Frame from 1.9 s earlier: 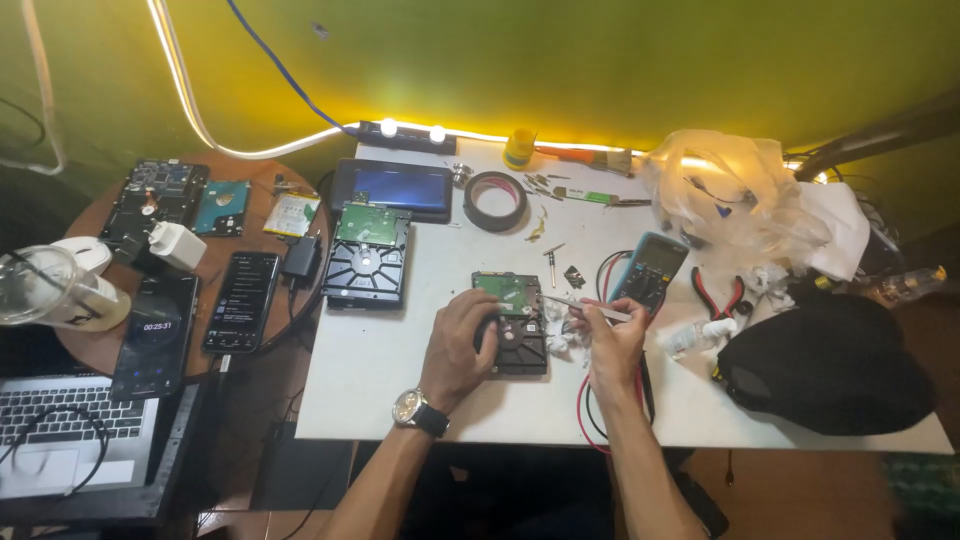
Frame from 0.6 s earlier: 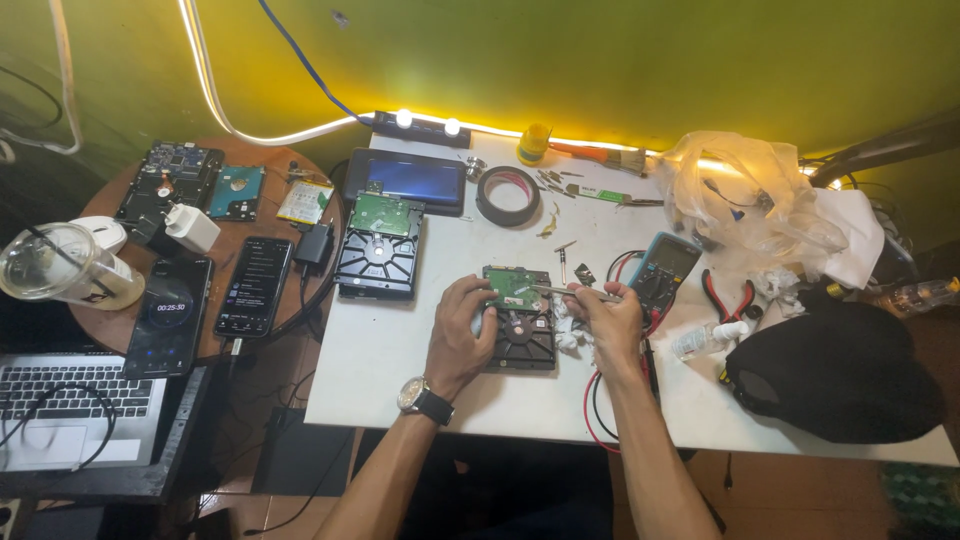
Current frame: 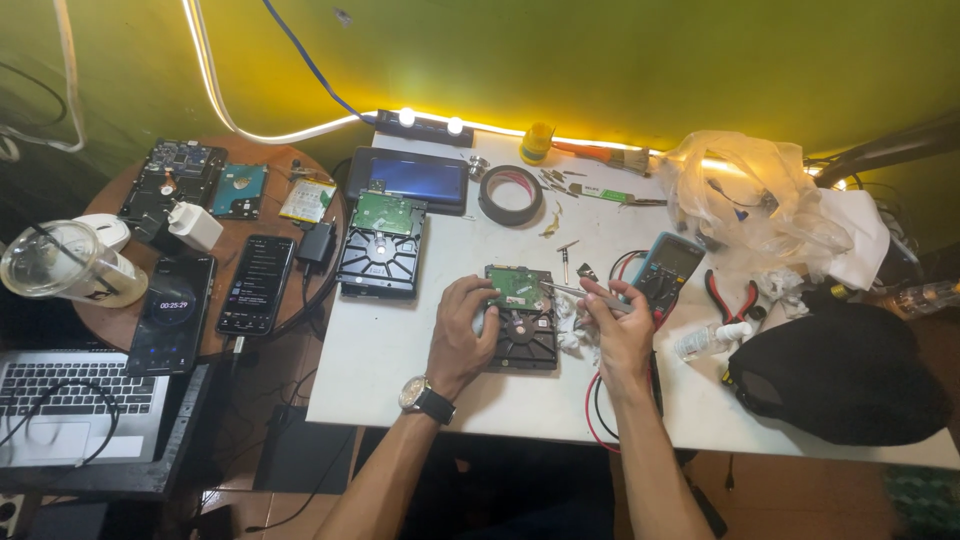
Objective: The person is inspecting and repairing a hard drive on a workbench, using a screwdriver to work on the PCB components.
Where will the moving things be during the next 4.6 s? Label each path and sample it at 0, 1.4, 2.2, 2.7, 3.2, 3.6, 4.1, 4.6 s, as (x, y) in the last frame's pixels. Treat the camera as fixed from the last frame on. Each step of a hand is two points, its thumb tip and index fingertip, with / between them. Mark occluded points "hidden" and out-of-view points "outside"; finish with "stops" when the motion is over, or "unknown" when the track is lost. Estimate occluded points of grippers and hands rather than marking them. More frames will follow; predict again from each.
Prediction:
silver metal tweezers: (588, 295) (561, 302) (557, 302) (554, 302) (554, 303) (553, 306) (535, 308) (492, 287)
left hand: (492, 306)/(499, 297) (493, 309)/(499, 306) (493, 308)/(500, 305) (494, 307)/(499, 301) (484, 302)/(491, 293) (469, 298)/(475, 282) (448, 303)/(456, 278) (432, 303)/(445, 285)
right hand: (587, 298)/(611, 284) (572, 312)/(566, 303) (571, 308)/(558, 301) (572, 316)/(557, 307) (572, 315)/(557, 308) (571, 317)/(558, 309) (541, 310)/(536, 297) (512, 292)/(507, 285)

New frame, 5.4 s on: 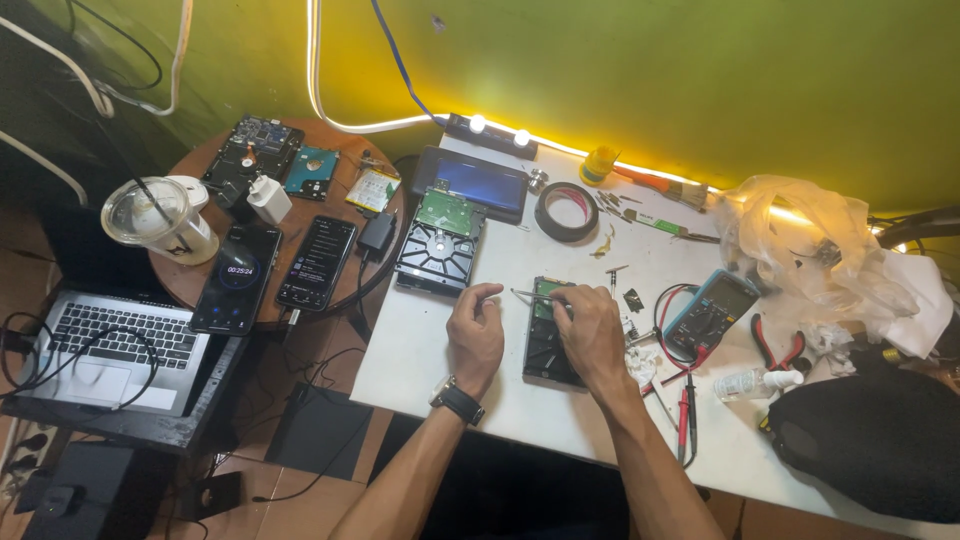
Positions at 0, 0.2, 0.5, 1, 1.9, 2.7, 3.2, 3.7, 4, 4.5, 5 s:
silver metal tweezers: (540, 297) (540, 297) (540, 295) (540, 293) (577, 298) (579, 301) (580, 298) (625, 298) (642, 320) (628, 305) (630, 307)
left hand: (485, 302)/(500, 287) (485, 303)/(500, 288) (486, 303)/(501, 288) (486, 302)/(501, 287) (530, 318)/(537, 301) (535, 321)/(540, 299) (536, 321)/(541, 299) (536, 322)/(542, 301) stops
right hand: (558, 303)/(551, 296) (557, 302)/(552, 295) (559, 300)/(553, 293) (554, 298)/(550, 291) (582, 303)/(581, 299) (585, 304)/(583, 299) (588, 302)/(585, 295) (635, 309)/(636, 302) (651, 335)/(653, 329) (640, 317)/(640, 312) (636, 350)/(615, 344)

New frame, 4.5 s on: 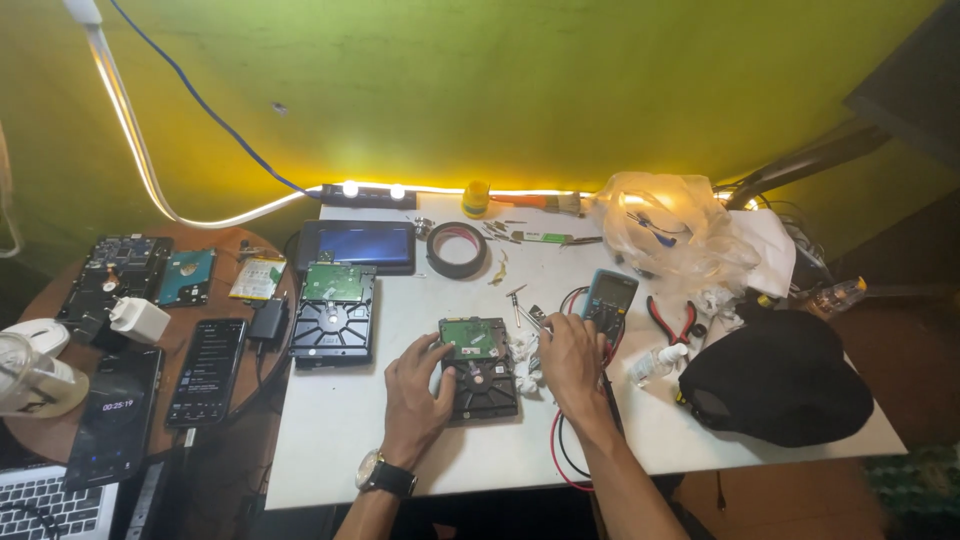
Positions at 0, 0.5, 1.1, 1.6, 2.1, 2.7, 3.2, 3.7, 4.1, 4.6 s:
silver metal tweezers: (534, 322) (534, 325) (551, 347) (562, 375) (574, 407) stops
small precision screwdriver: hidden hidden hidden (562, 354) (546, 339) (491, 330) (532, 337) (524, 335) (518, 336) (512, 334)
right hand: (545, 331)/(546, 327) (547, 365)/(529, 365) (546, 357)/(543, 342) (542, 353)/(544, 348) (542, 344)/(570, 304) (497, 327)/(518, 295) (534, 345)/(558, 326) (522, 347)/(549, 320) (518, 347)/(541, 318) (514, 345)/(534, 317)

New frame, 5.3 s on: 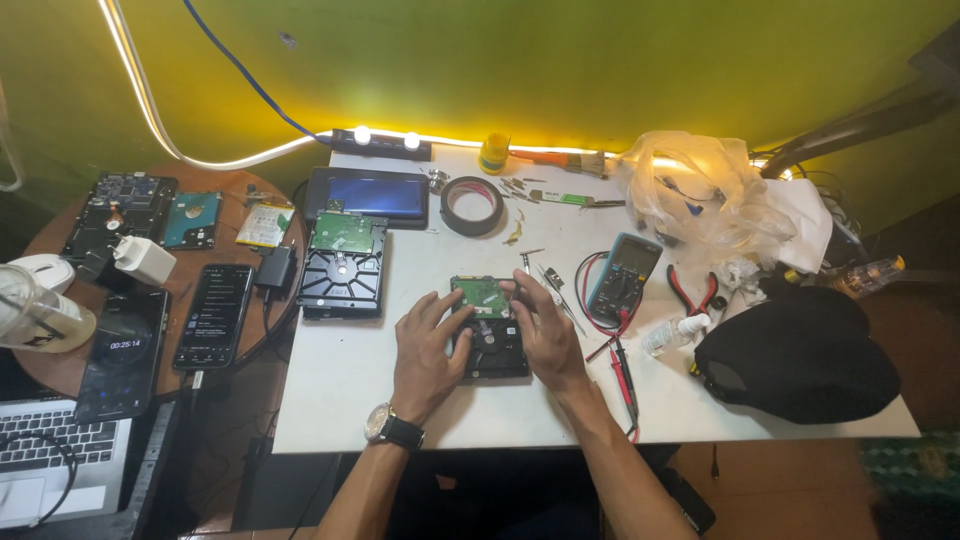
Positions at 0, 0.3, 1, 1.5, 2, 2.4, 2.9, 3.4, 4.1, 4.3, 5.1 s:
left hand: (468, 330)/(472, 309) (468, 330)/(473, 309) (466, 333)/(477, 310) (465, 335)/(484, 312) (458, 330)/(461, 291) (457, 332)/(468, 296) stops

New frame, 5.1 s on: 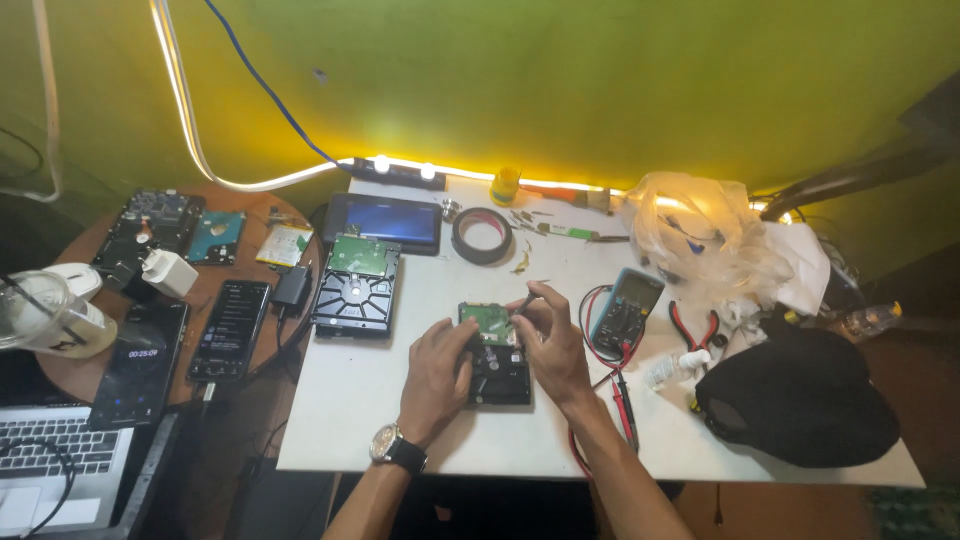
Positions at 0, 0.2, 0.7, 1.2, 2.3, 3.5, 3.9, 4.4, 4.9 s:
small precision screwdriver: (522, 303) (498, 288) (478, 284) (476, 283) stops
right hand: (512, 321)/(529, 282) (488, 301)/(504, 262) (469, 299)/(482, 262) (467, 298)/(481, 257) (468, 300)/(475, 266) (461, 300)/(465, 261) (464, 295)/(473, 266) stops

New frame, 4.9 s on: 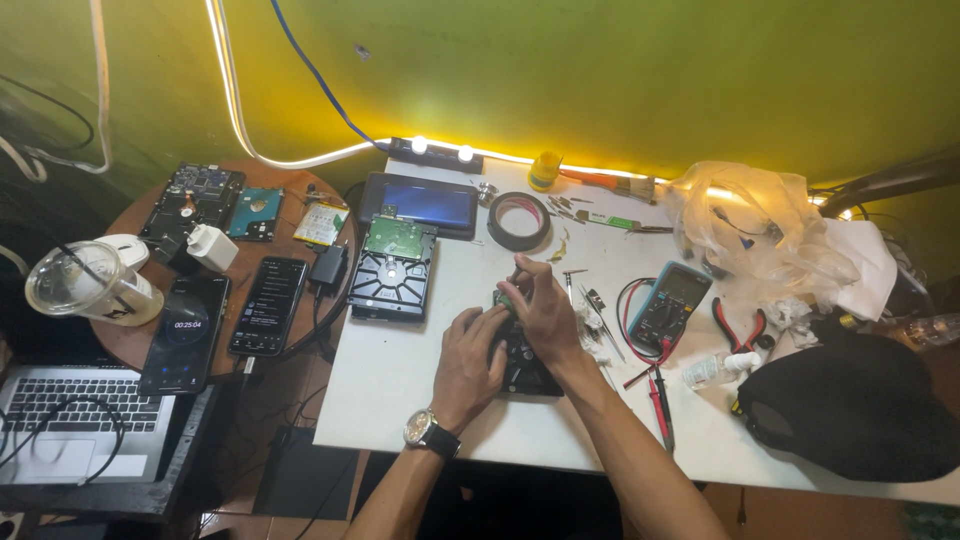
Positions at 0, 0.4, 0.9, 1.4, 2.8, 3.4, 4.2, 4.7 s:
small precision screwdriver: (511, 279) (504, 276) (518, 277) (526, 278) (511, 309) stops
right hand: (504, 287)/(517, 260) (504, 288)/(505, 253) (510, 284)/(525, 251) (514, 288)/(537, 252) (503, 321)/(521, 289) (495, 322)/(508, 284) stops

